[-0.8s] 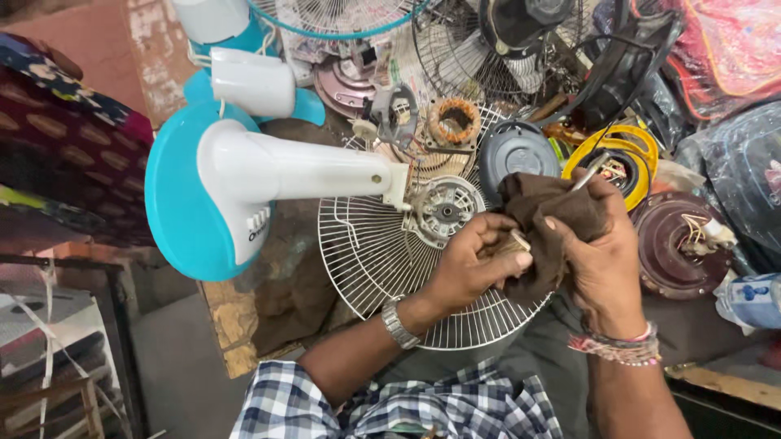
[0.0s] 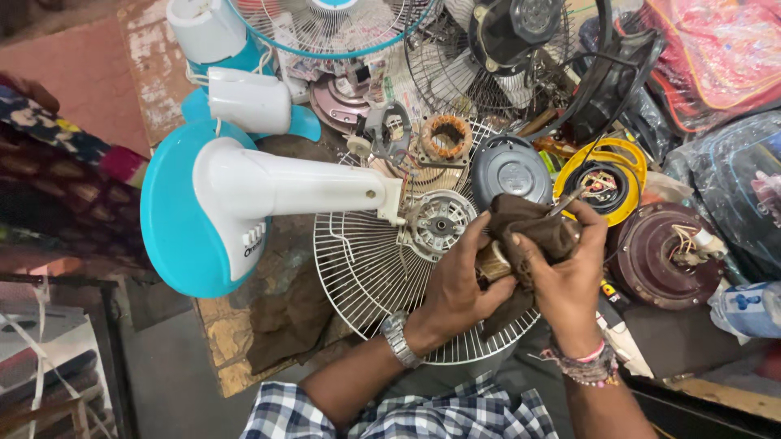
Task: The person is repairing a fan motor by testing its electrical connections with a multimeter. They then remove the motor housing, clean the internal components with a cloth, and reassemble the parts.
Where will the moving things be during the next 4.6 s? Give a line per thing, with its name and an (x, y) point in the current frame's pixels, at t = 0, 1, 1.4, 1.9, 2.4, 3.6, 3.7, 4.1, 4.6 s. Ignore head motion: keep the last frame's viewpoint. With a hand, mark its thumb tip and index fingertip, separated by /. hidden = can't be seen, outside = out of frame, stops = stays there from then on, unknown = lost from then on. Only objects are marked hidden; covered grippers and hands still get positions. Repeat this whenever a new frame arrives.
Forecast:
metal rotor with long shaft: (503, 256) (490, 297) (496, 272) (517, 295) (496, 298) (435, 229) (436, 233) (462, 246) (480, 233)
dark brown cleaning cloth: (531, 244) (517, 261) (521, 237) (590, 231) (692, 336) (700, 329) stops
left hand: (513, 281)/(484, 212) (505, 303)/(473, 230) (501, 287)/(475, 219) (523, 319)/(502, 246) (494, 321)/(486, 255) (429, 239)/(429, 215) (432, 245)/(433, 220) (471, 270)/(455, 228) (480, 248)/(482, 212)
right hand: (519, 238)/(566, 201) (510, 251)/(561, 188) (512, 250)/(561, 192) (584, 231)/(659, 180) (628, 306)/(665, 269) (515, 283)/(517, 241) (509, 256)/(504, 217) (507, 230)/(506, 215) (525, 231)/(524, 217)

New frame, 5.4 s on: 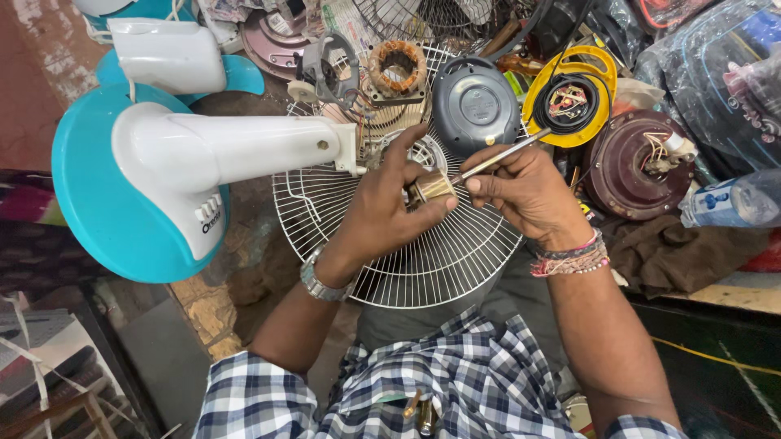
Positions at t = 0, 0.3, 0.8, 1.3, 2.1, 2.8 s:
metal rotor with long shaft: (444, 184) (444, 187) (411, 230) (405, 242) (409, 245) (404, 247)
round grey plastic motor cover: (475, 105) (475, 105) (475, 105) (470, 107) (599, 83) (584, 97)
left hand: (454, 203)/(418, 125) (439, 179)/(443, 148) (411, 254)/(411, 203) (401, 264)/(398, 227) (407, 264)/(402, 230) (401, 268)/(396, 233)
right hand: (475, 184)/(469, 166) (475, 183)/(467, 164) (512, 167)/(520, 150) (443, 160)/(472, 77) (540, 122)/(618, 52) (533, 105)/(587, 70)

